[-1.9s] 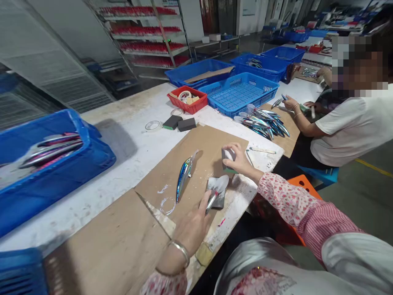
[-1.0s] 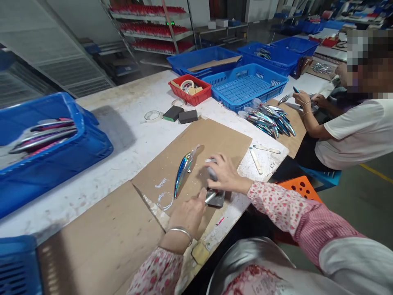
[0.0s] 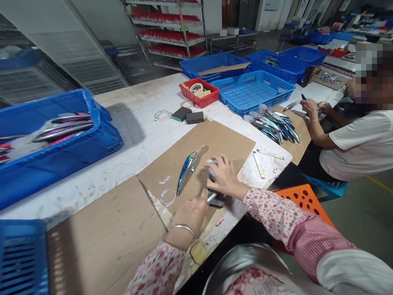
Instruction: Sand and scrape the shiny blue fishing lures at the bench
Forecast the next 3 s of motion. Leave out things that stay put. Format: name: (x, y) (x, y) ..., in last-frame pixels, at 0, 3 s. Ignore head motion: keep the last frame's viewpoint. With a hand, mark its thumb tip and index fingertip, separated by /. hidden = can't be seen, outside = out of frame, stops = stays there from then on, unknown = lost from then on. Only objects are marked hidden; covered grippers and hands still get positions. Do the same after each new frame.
shiny blue and silver fishing lure: (210, 199) (205, 207)
worn gray and green sanding sponge: (212, 172) (234, 163)
left hand: (202, 204)/(206, 190) (216, 201)/(211, 191)
right hand: (215, 178)/(211, 165) (260, 163)/(254, 160)

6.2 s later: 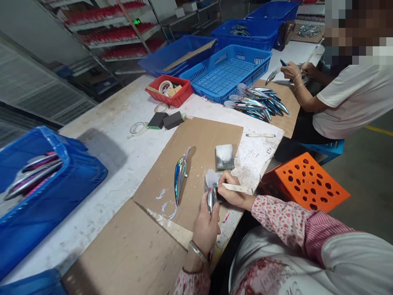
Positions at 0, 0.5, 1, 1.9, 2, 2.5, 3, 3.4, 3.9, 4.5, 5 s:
shiny blue and silver fishing lure: (210, 206) (210, 207) (209, 207) (210, 207) (210, 207) (210, 208) (208, 212) (207, 216) (211, 210) stops
worn gray and green sanding sponge: (225, 157) (225, 157) (225, 157) (225, 157) (225, 157) (225, 157) (225, 157) (221, 158) (213, 175) (211, 181) (209, 162)
cream-handled scraper knife: (235, 188) (235, 189) (237, 185) (235, 195) (236, 192) (237, 182) (249, 168) (248, 166) (247, 163) stops
right hand: (220, 186)/(222, 186) (220, 187)/(222, 186) (221, 183)/(223, 182) (218, 192)/(220, 193) (219, 190)/(221, 191) (220, 185)/(221, 187) (241, 161)/(237, 160) (222, 168)/(217, 153) (208, 178)/(208, 172) (207, 175)/(207, 171) (207, 174)/(206, 170)

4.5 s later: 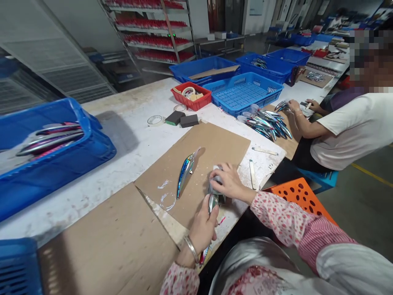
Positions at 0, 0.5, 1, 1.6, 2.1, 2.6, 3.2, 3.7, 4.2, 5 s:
shiny blue and silver fishing lure: (211, 208) (211, 207) (210, 208) (208, 218) (208, 218) (208, 209) (208, 200) stops
worn gray and green sanding sponge: (216, 179) (217, 162) (219, 175) (218, 178) (220, 167) (229, 159) (213, 171) (216, 169) (207, 171) (222, 165)
right hand: (212, 174)/(212, 171) (212, 173)/(211, 170) (215, 176)/(213, 173) (214, 179)/(212, 176) (215, 175)/(213, 172) (224, 158)/(223, 156) (211, 179)/(209, 176) (210, 178)/(209, 175) (210, 179)/(209, 176) (215, 176)/(214, 173)

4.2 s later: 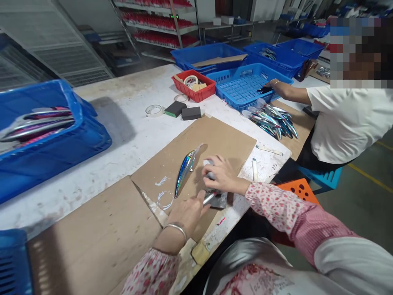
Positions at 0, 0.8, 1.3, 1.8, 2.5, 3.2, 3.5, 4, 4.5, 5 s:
shiny blue and silver fishing lure: (207, 200) (207, 198) (206, 201) (206, 206) (215, 208) (215, 209) (210, 210) (205, 205) (204, 207) (206, 209)
worn gray and green sanding sponge: (209, 170) (225, 165) (239, 158) (226, 159) (228, 176) (227, 183) (239, 163) (211, 175) (214, 169) (217, 171)
left hand: (204, 203)/(203, 195) (205, 203)/(202, 196) (206, 204)/(202, 196) (210, 213)/(201, 199) (215, 215)/(208, 201) (216, 214)/(209, 200) (212, 215)/(205, 201) (204, 213)/(200, 202) (203, 213)/(198, 203) (209, 213)/(199, 211)
right hand: (210, 178)/(209, 174) (216, 175)/(215, 172) (233, 162)/(231, 160) (220, 166)/(219, 162) (224, 178)/(223, 174) (222, 183)/(221, 179) (232, 162)/(231, 159) (209, 182)/(208, 178) (210, 175)/(211, 172) (207, 177)/(210, 171)

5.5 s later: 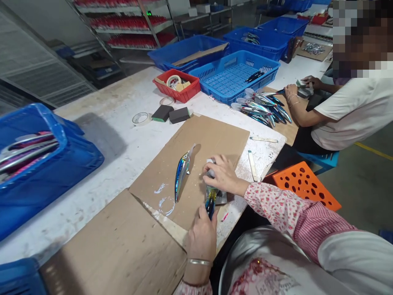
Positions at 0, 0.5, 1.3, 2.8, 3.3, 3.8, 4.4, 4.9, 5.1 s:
shiny blue and silver fishing lure: (182, 172) (182, 172) (182, 172) (182, 172) (182, 172) (182, 165) (211, 211) (217, 206) (217, 206)
worn gray and green sanding sponge: (211, 170) (216, 162) (225, 161) hidden (228, 164) (225, 162) (226, 164) (220, 175) (220, 180)
right hand: (205, 176)/(205, 172) (207, 171)/(209, 167) (219, 154)/(221, 150) unknown

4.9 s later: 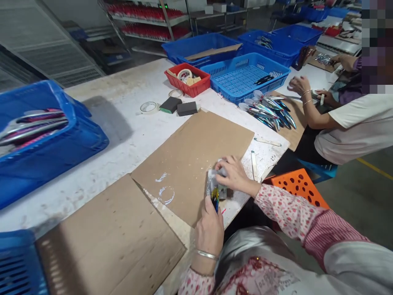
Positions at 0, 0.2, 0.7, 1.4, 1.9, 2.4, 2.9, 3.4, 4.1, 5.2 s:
shiny blue and silver fishing lure: (215, 201) (215, 201) (216, 199) (216, 200) (216, 199) (216, 202) (215, 200) (214, 203) (202, 199) (202, 200)
worn gray and green sanding sponge: (221, 171) (221, 175) (221, 163) (223, 163) (220, 172) (220, 178) (220, 162) (218, 177) (207, 168) (200, 171)
left hand: (216, 208)/(209, 195) (217, 208)/(209, 196) (217, 207)/(208, 196) (217, 207)/(208, 196) (218, 207)/(208, 196) (218, 207)/(209, 195) (217, 207)/(208, 195) (217, 208)/(207, 195) (198, 208)/(199, 199) (197, 208)/(197, 200)
right hand: (217, 174)/(217, 170) (216, 175)/(217, 170) (218, 174)/(217, 169) (216, 172)/(217, 167) (214, 174)/(214, 170) (214, 177)/(214, 172) (216, 175)/(215, 170) (214, 178)/(213, 173) (207, 175)/(206, 169) (201, 180)/(200, 174)

